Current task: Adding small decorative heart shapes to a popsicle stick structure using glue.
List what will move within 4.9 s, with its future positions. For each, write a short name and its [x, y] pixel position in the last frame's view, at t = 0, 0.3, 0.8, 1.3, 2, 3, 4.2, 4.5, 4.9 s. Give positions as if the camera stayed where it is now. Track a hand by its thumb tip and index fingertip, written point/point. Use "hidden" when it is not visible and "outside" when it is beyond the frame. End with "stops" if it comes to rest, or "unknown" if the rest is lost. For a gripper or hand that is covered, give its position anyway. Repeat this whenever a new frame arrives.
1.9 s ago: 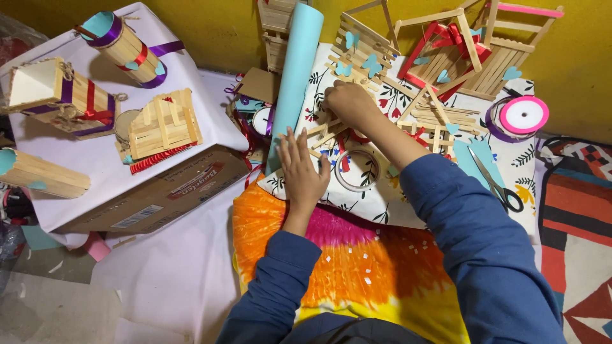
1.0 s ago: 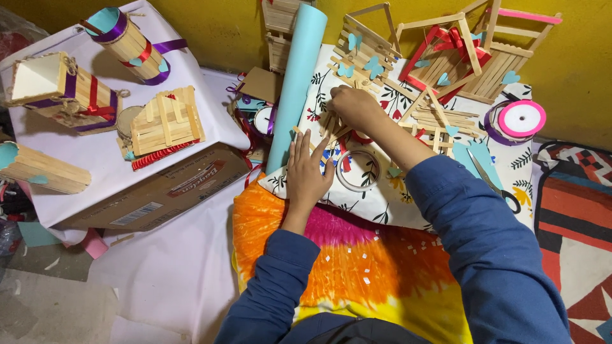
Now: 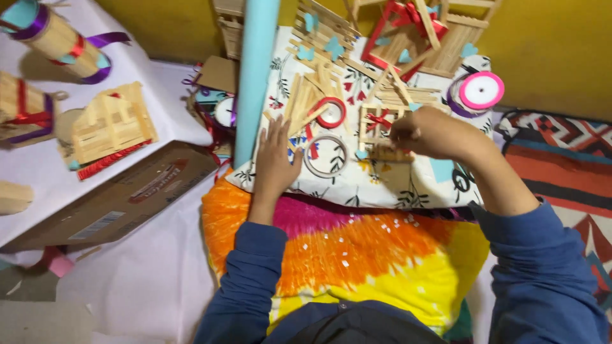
white tape roll: [326, 157] [326, 157] [326, 157] [325, 154] [334, 161] [348, 167] [350, 173] stops
black-handled scissors: [460, 178] [460, 178] [460, 178] [460, 178] [460, 178] [442, 169] [396, 179] stops
wooden popsicle stick: [390, 143] [403, 168] stops
wooden popsicle stick: [390, 146] [414, 171] [443, 173] stops
left hand: [300, 150]/[290, 121] [329, 162]/[319, 131] [361, 186]/[356, 165] [361, 184]/[356, 168] [348, 182]/[344, 170] [350, 182]/[353, 161] [354, 185]/[358, 167] stops
right hand: [396, 144]/[395, 144] [401, 179]/[405, 178] [409, 184]/[408, 181] [414, 179]/[415, 171] [354, 166]/[353, 161] [448, 193]/[458, 177] [416, 194]/[416, 178] [413, 191]/[414, 175] [410, 190]/[412, 173]

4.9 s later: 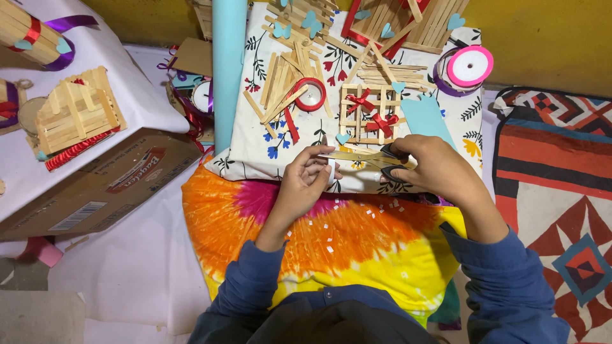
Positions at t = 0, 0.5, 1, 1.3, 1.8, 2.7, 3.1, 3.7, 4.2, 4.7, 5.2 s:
white tape roll: [325, 156] [327, 157] [333, 156] [335, 157] [334, 158] [301, 128] stops
black-handled scissors: [371, 159] [373, 155] [434, 134] stops
wooden popsicle stick: [376, 149] [376, 149] [376, 149] [376, 149] [375, 150] [375, 152] [377, 150] [366, 145] stops
left hand: [328, 169]/[332, 148] [328, 172]/[327, 144] [333, 176]/[332, 144] [341, 178]/[343, 149] [343, 177]/[348, 146] [334, 152]/[338, 138] [352, 156]/[355, 150] [350, 147]/[354, 148] [351, 150]/[355, 145] stops
right hand: [389, 172]/[392, 154] [397, 166]/[395, 150] [440, 154]/[452, 152] [386, 154]/[386, 144] [346, 156]/[346, 154] [403, 167]/[401, 152] [400, 138]/[405, 121] [358, 154]/[359, 154] stops

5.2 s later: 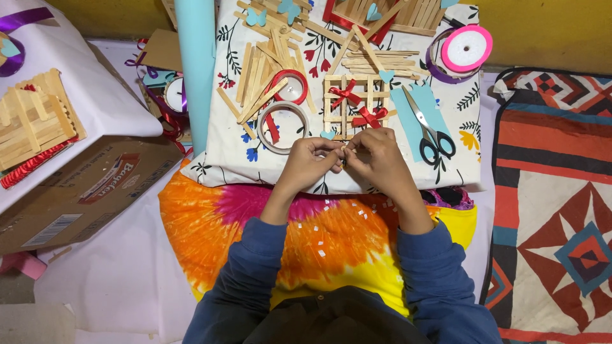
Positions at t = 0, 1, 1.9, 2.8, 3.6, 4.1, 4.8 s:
white tape roll: [283, 127] [283, 127] [304, 146] [309, 150] [310, 156] [309, 156] [293, 153]
black-handled scissors: [427, 128] [427, 128] [427, 128] [439, 131] [364, 159] [360, 159] [401, 142]
left hand: [339, 151]/[344, 144] [341, 150]/[341, 145] [320, 165]/[317, 157] [316, 164]/[317, 145] [316, 169]/[316, 148] [317, 169]/[317, 148] [309, 165]/[304, 147]
right hand: [345, 152]/[350, 151] [343, 149]/[352, 138] [323, 158]/[322, 153] [450, 153]/[460, 147] [393, 172]/[395, 149] [388, 171]/[390, 149] [425, 152]/[417, 134]

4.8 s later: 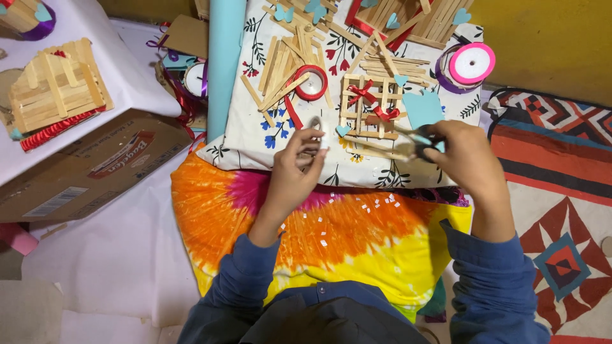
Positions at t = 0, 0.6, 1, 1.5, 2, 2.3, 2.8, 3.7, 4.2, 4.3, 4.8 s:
white tape roll: [312, 141] [286, 129] stops
black-handled scissors: [413, 138] [437, 132] [453, 130] stops
wooden popsicle stick: [373, 153] [373, 153] [373, 153] [380, 153] [386, 149] [367, 143] [356, 145] [358, 148] [358, 149] [358, 149] [361, 145]
left hand: [326, 153]/[323, 136] [334, 154]/[335, 135] [376, 189]/[379, 162] [357, 162]/[366, 153] [363, 155]/[369, 155] [375, 160]/[372, 154] [342, 147]/[343, 149] stops
right hand: [429, 151]/[423, 135] [439, 153]/[445, 149] [378, 164]/[380, 161] [403, 164]/[409, 154] [412, 148]/[439, 126] [371, 142]/[391, 107] [362, 143]/[367, 133] [347, 152]/[348, 153] [349, 152]/[348, 154] [348, 152]/[349, 154] [351, 147]/[362, 162]

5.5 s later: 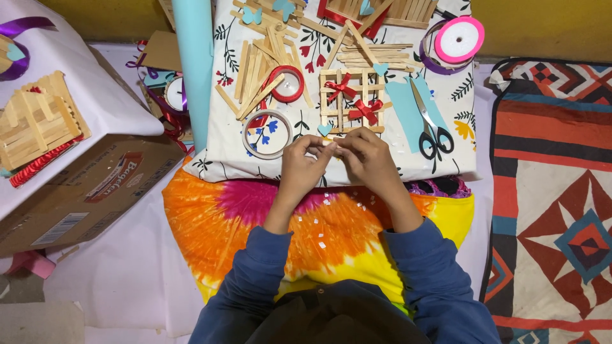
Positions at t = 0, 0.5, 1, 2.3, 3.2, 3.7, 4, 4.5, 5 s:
white tape roll: [267, 134] [268, 132] [314, 146] [308, 155] [314, 156] [314, 156] [313, 155] [287, 145] [275, 135]
black-handled scissors: [428, 121] [428, 121] [428, 121] [414, 139] [359, 160] [357, 159] [356, 157] [378, 145] [432, 133]
wooden popsicle stick: [340, 140] [346, 155] hidden [351, 155] stops
left hand: [333, 145]/[325, 145] [295, 150]/[287, 143] [327, 168]/[317, 153] [315, 166]/[309, 143] [320, 171]/[316, 151] [316, 170]/[313, 151] [315, 171]/[310, 150] [299, 163]/[285, 138] [300, 152]/[294, 128]
right hand: [339, 149]/[337, 143] [335, 154]/[334, 146] [327, 157]/[328, 151] [428, 161]/[425, 147] [387, 173]/[390, 149] [385, 172]/[387, 149] [389, 164]/[385, 143] [401, 158]/[401, 146] [433, 156]/[445, 155]

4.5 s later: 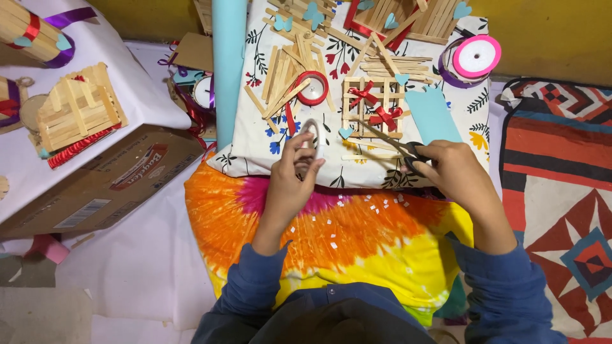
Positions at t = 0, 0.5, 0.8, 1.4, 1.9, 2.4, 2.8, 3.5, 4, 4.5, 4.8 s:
white tape roll: [310, 143] [297, 134] stops
black-handled scissors: [398, 147] [446, 141] [453, 132] stops
wooden popsicle stick: [369, 144] [369, 144] [369, 144] [369, 144] [371, 146] [372, 151] [367, 135] [369, 130] [370, 130] [372, 131] [368, 140]
left hand: [320, 161]/[308, 137] [319, 153]/[315, 129] [345, 167]/[338, 142] [374, 195]/[368, 159] [335, 162]/[336, 153] [349, 153]/[348, 149] [339, 143]/[343, 140] [343, 144]/[347, 140] [345, 146]/[347, 141] stops
right hand: [415, 164]/[415, 152] [444, 164]/[455, 164] [416, 157]/[414, 154] [389, 162]/[390, 160] [402, 155]/[406, 134] [407, 154]/[411, 126] [358, 141]/[356, 141] [350, 144]/[350, 146] [349, 144]/[350, 148] [355, 145]/[365, 155] [346, 148]/[349, 147]

